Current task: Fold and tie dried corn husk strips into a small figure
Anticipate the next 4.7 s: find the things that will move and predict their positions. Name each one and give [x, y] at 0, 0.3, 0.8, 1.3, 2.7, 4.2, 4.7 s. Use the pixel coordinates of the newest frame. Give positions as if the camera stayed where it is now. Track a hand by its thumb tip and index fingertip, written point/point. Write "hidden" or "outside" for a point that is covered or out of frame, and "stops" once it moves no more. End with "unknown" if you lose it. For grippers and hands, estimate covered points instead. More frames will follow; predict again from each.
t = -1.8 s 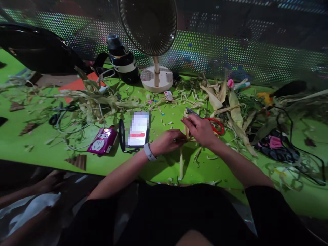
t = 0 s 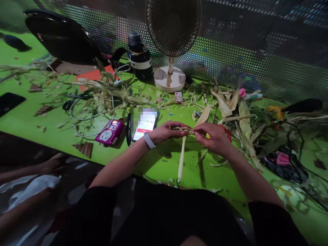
knotted bunch of dried corn husk strips: [187, 131] [188, 132] [189, 131] [190, 132] [192, 126] [194, 126] [194, 132]
left hand: [187, 135]/[190, 130] [183, 131]/[189, 129] [187, 135]/[190, 128] [188, 135]/[190, 130] [188, 130]/[189, 132] [187, 130]/[185, 130] [183, 131]/[184, 125]
right hand: [196, 134]/[192, 134] [197, 134]/[194, 134] [200, 135]/[195, 136] [197, 135]/[192, 134] [201, 116]/[202, 126] [202, 117]/[197, 121] [199, 122]/[193, 124]

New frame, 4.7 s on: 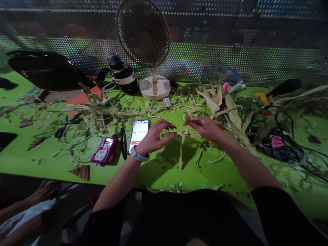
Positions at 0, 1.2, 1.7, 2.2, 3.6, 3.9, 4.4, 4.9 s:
knotted bunch of dried corn husk strips: [184, 134] [179, 133] [175, 132] [173, 128] [179, 133] [183, 140] [176, 134] [175, 136]
left hand: [174, 135]/[175, 129] [181, 136]/[180, 139] [178, 130]/[178, 138] [171, 123]/[175, 130] [185, 141]/[186, 146] [190, 148]/[186, 154] [178, 129]/[176, 135] [177, 128]/[174, 133]
right hand: [187, 124]/[184, 126] [183, 125]/[183, 127] [183, 130]/[191, 133] [191, 112]/[190, 125] [177, 133]/[176, 134] [175, 134]/[173, 135] [182, 138]/[185, 140] [181, 144]/[187, 146]

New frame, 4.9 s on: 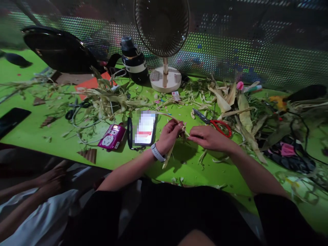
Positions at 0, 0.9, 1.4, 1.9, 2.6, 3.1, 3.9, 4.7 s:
knotted bunch of dried corn husk strips: [183, 131] [185, 129] [190, 126] [192, 133] [189, 133] [189, 129] [192, 137] [183, 129]
left hand: [186, 123]/[182, 127] [187, 125]/[184, 128] [188, 129]/[185, 133] [191, 133]/[184, 138] [185, 134]/[186, 134] [192, 136]/[192, 136] [195, 139]/[194, 142] [183, 124]/[184, 127]
right hand: [188, 139]/[194, 142] [185, 135]/[187, 137] [188, 132]/[189, 132] [191, 136]/[190, 135] [190, 132]/[189, 131] [189, 126]/[191, 127] [192, 121]/[192, 126] [188, 137]/[194, 142]

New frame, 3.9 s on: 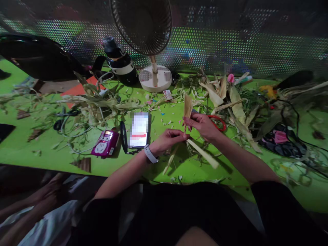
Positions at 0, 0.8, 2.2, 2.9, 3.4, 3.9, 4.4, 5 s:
knotted bunch of dried corn husk strips: [186, 135] [177, 128] [174, 122] [173, 126] [175, 127] [178, 126] [176, 122] [175, 123]
left hand: [189, 138]/[189, 140] [176, 123]/[177, 126] [174, 120]/[177, 114] [168, 118]/[173, 124] [178, 123]/[178, 133] [178, 124]/[179, 129] [175, 121]/[175, 125] [179, 125]/[177, 128]
right hand: [183, 119]/[185, 125] [182, 136]/[189, 140] [179, 132]/[184, 134] [179, 132]/[179, 135] [182, 134]/[181, 135] [183, 129]/[182, 131] [180, 133]/[183, 132] [184, 131]/[185, 133]

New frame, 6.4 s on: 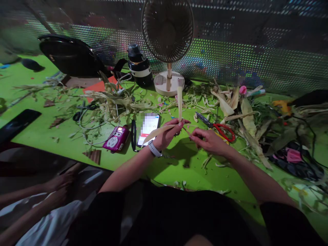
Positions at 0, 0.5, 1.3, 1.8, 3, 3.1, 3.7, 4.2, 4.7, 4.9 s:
knotted bunch of dried corn husk strips: [181, 124] [189, 131] [188, 129] [189, 132] [186, 131] [186, 130] [187, 135] [193, 127] [191, 126] [189, 128]
left hand: [183, 124]/[187, 124] [190, 131]/[190, 135] [188, 128]/[188, 132] [191, 136]/[183, 137] unknown
right hand: [190, 139]/[192, 141] [195, 123]/[197, 135] [190, 131]/[190, 141] [195, 132]/[199, 137] [200, 131]/[196, 130] [198, 130]/[195, 139] [192, 138]/[195, 143] [197, 126]/[202, 135] [194, 126]/[194, 136] [190, 130]/[190, 136]

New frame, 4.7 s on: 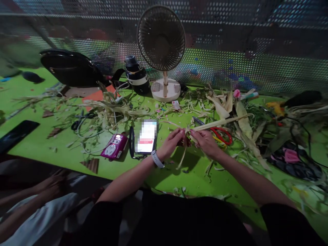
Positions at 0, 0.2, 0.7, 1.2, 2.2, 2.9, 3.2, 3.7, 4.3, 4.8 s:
knotted bunch of dried corn husk strips: [188, 131] [186, 132] [184, 134] [186, 134] [186, 134] [183, 129] [180, 128] [180, 131] [183, 127] [183, 129]
left hand: [185, 132]/[186, 136] [186, 131]/[184, 136] [187, 132]/[185, 140] [187, 135]/[185, 142] [187, 135]/[186, 134] [183, 130]/[185, 127] [180, 127]/[179, 122] [183, 130]/[180, 128] [183, 129]/[185, 132] [184, 130]/[183, 131]
right hand: [191, 131]/[191, 140] [187, 134]/[187, 140] [188, 136]/[189, 146] [193, 130]/[192, 140] [194, 129]/[191, 133] [192, 129]/[188, 137] [186, 138]/[183, 140] [188, 142]/[184, 141] [186, 139]/[184, 141] [187, 139]/[186, 140]

